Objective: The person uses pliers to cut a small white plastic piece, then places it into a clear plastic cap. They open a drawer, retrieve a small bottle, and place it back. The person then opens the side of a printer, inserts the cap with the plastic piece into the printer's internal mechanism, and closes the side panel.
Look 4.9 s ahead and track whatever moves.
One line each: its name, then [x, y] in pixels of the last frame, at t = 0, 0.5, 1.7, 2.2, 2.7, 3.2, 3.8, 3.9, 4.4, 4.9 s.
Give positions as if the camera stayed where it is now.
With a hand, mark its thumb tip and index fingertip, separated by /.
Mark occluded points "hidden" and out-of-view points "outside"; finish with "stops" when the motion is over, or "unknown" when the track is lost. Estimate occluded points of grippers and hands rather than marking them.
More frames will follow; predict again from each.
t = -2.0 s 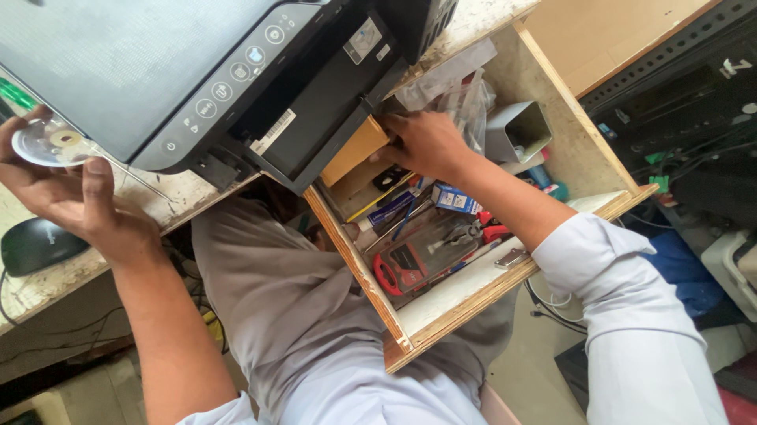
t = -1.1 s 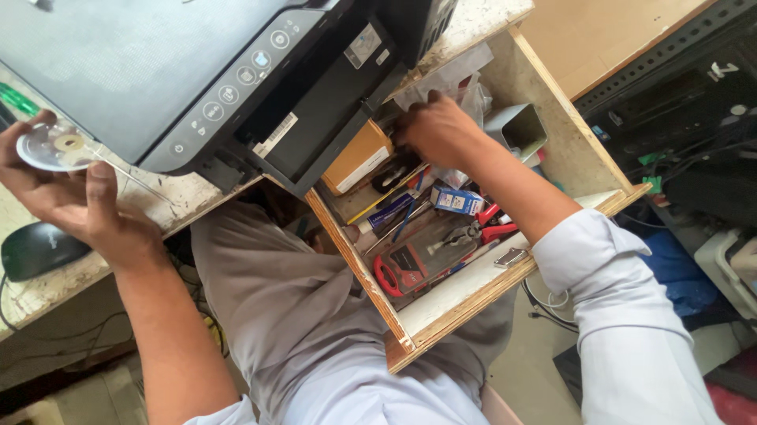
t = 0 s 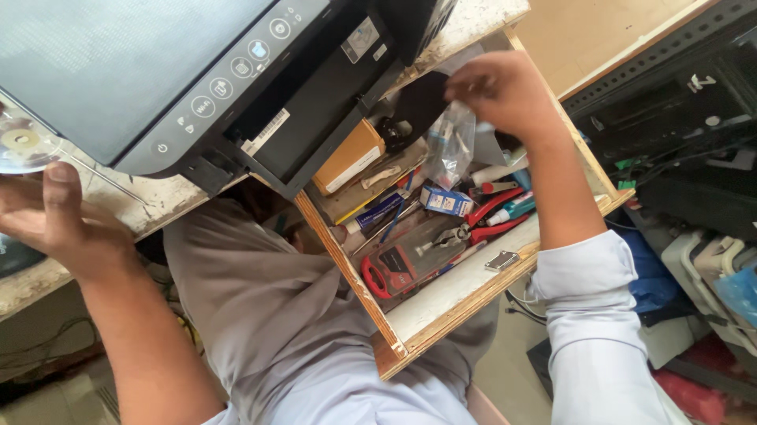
clear plastic gear disc: [20, 142] hidden hidden [370, 197] [369, 197] [368, 197] [366, 196] [367, 196] [371, 195] [350, 195]
wooden drawer: [454, 203] [454, 203] [454, 210] [438, 211] [444, 204] [448, 205] [443, 206] [445, 206] [464, 209] [470, 211]
left hand: [73, 165]/[18, 131] [102, 202]/[83, 206] [230, 290]/[168, 279] [379, 221]/[359, 174] [376, 222]/[362, 173] [375, 223]/[359, 176] [370, 219]/[355, 174] [370, 217]/[356, 174] [377, 222]/[361, 173] [364, 221]/[333, 174]
right hand: [452, 96]/[451, 85] [645, 112]/[641, 122] [553, 153]/[544, 161] [566, 158]/[550, 160] [590, 161]/[567, 160] [582, 160]/[565, 160] [561, 155]/[553, 162] [562, 155]/[554, 162] [572, 157]/[567, 154] [578, 149]/[572, 147]

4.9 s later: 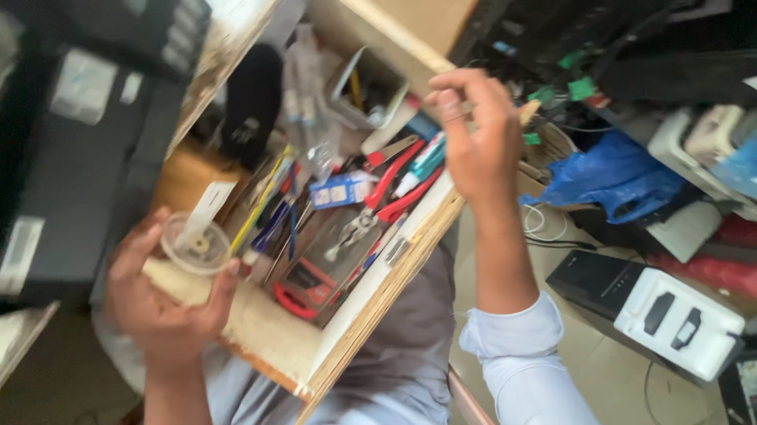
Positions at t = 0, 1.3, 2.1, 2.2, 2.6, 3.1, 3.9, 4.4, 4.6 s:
clear plastic gear disc: [196, 243] outside outside outside outside outside outside outside outside
wooden drawer: [337, 213] [58, 342] outside outside hidden hidden hidden hidden hidden
left hand: [235, 260]/[156, 234] outside outside outside outside outside outside outside outside
right hand: [445, 87]/[441, 85] outside outside outside outside outside outside/[91, 393] unknown

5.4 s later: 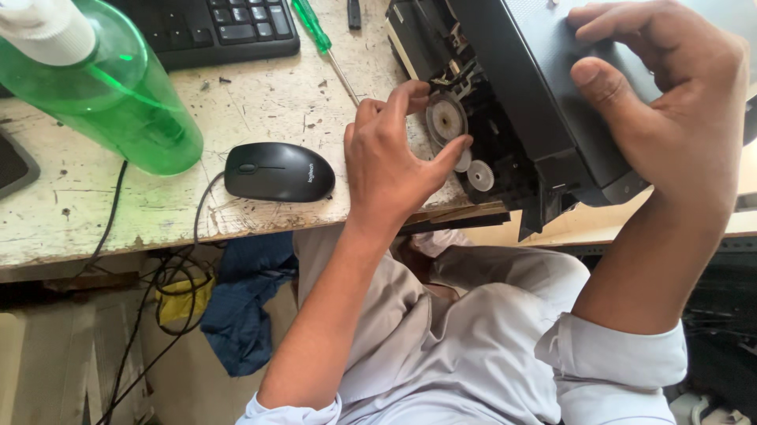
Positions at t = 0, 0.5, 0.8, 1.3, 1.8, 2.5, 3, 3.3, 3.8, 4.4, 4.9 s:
left hand: [465, 142]/[427, 90] [462, 141]/[419, 85] [463, 141]/[415, 85] [460, 142]/[418, 86] [464, 137]/[415, 85] [490, 199]/[471, 166] [469, 201]/[499, 179] [474, 197]/[491, 172] [493, 196]/[478, 164] [468, 199]/[498, 177] [468, 192]/[495, 170]
right hand: [567, 63]/[591, 31] [558, 68]/[587, 30] [562, 68]/[592, 31] [558, 67]/[589, 30] [565, 67]/[595, 30] [568, 73]/[601, 35] [573, 74]/[609, 32] [572, 74]/[608, 34] [570, 76]/[605, 37] [562, 74]/[597, 36] [560, 75]/[595, 35]

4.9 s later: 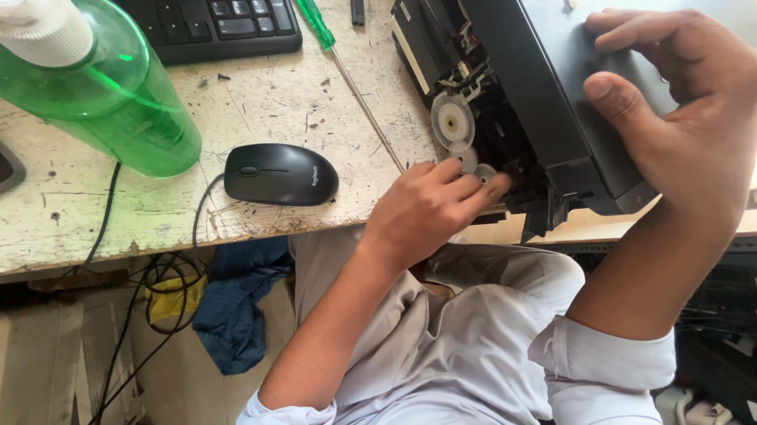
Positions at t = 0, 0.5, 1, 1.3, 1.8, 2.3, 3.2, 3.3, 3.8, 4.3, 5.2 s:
clear plastic gear disc: [453, 122] [453, 122] [457, 121] [456, 120] [459, 118] [471, 121] stops
left hand: [473, 194]/[502, 172] [481, 197]/[499, 172] [430, 151]/[435, 114] [425, 161]/[437, 110] [431, 168]/[457, 111] [444, 171]/[477, 116] [442, 178]/[475, 128] [442, 177]/[473, 130] [440, 174]/[471, 141] [438, 179]/[439, 186] [440, 182]/[442, 181]
right hand: [576, 79]/[612, 38] [580, 78]/[616, 37] [589, 77]/[622, 39] [585, 72]/[617, 36] [593, 76]/[626, 38] [616, 79]/[655, 46] [622, 93]/[666, 49] [624, 93]/[668, 43] [618, 94]/[661, 53] [615, 89]/[655, 52] [622, 92]/[665, 44]

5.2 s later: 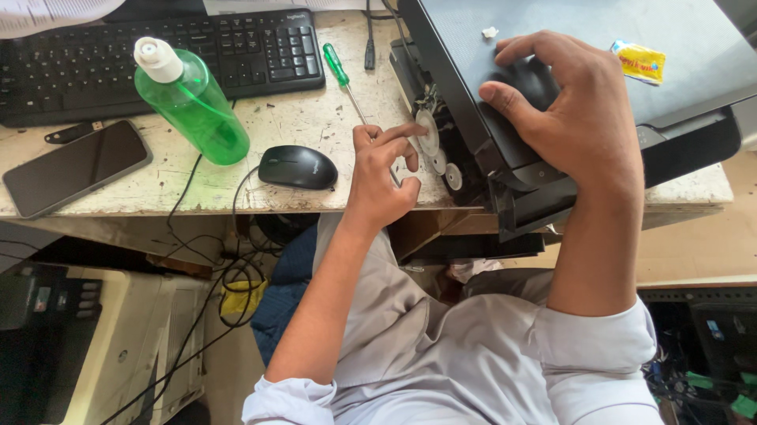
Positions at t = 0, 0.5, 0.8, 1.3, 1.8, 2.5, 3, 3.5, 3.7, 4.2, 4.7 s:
black power cord plug: [369, 54] [369, 54] [369, 54] [369, 54] [369, 54] [369, 54] [369, 54] [367, 39] [368, 42] [370, 27] [374, 28]
left hand: [405, 177]/[403, 174] [405, 176]/[402, 173] [405, 176]/[401, 177] [405, 178]/[403, 177] [407, 177]/[406, 173] [409, 174]/[406, 172] [397, 143]/[396, 136] [368, 50]/[359, 40] [368, 56]/[358, 45] [376, 35]/[383, 41] [378, 34]/[381, 31]
right hand: [488, 91]/[509, 56] [489, 92]/[512, 63] [491, 91]/[513, 60] [490, 88]/[512, 57] [487, 87]/[514, 55] [490, 88]/[516, 54] [494, 85]/[519, 55] [501, 84]/[526, 57] [500, 86]/[525, 61] [501, 88]/[526, 59] [524, 71]/[531, 51]

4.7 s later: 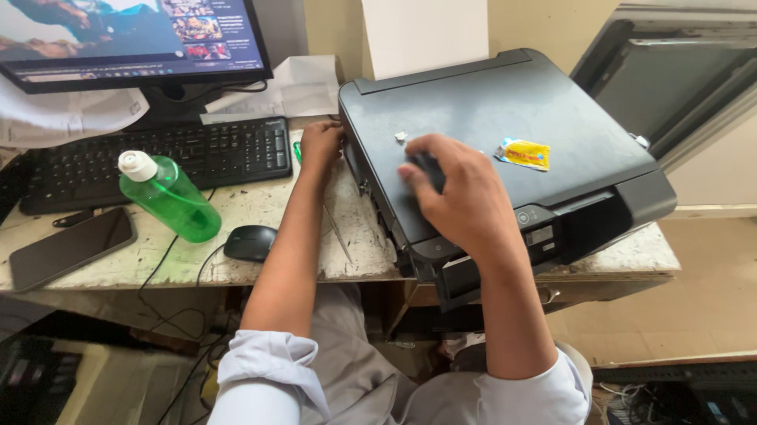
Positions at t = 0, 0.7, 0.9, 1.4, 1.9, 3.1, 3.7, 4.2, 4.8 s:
left hand: [342, 129]/[346, 127] [349, 125]/[352, 125] [351, 123]/[355, 123] [348, 115]/[354, 126] [348, 118]/[355, 127] [344, 116]/[347, 131] [344, 118]/[345, 125] stops
right hand: [412, 165]/[418, 149] [423, 149]/[431, 138] [423, 149]/[433, 138] [399, 169]/[420, 146] [392, 175]/[415, 150] [449, 132]/[431, 144] [550, 112]/[538, 115] [474, 164]/[481, 146] [487, 168]/[498, 150]

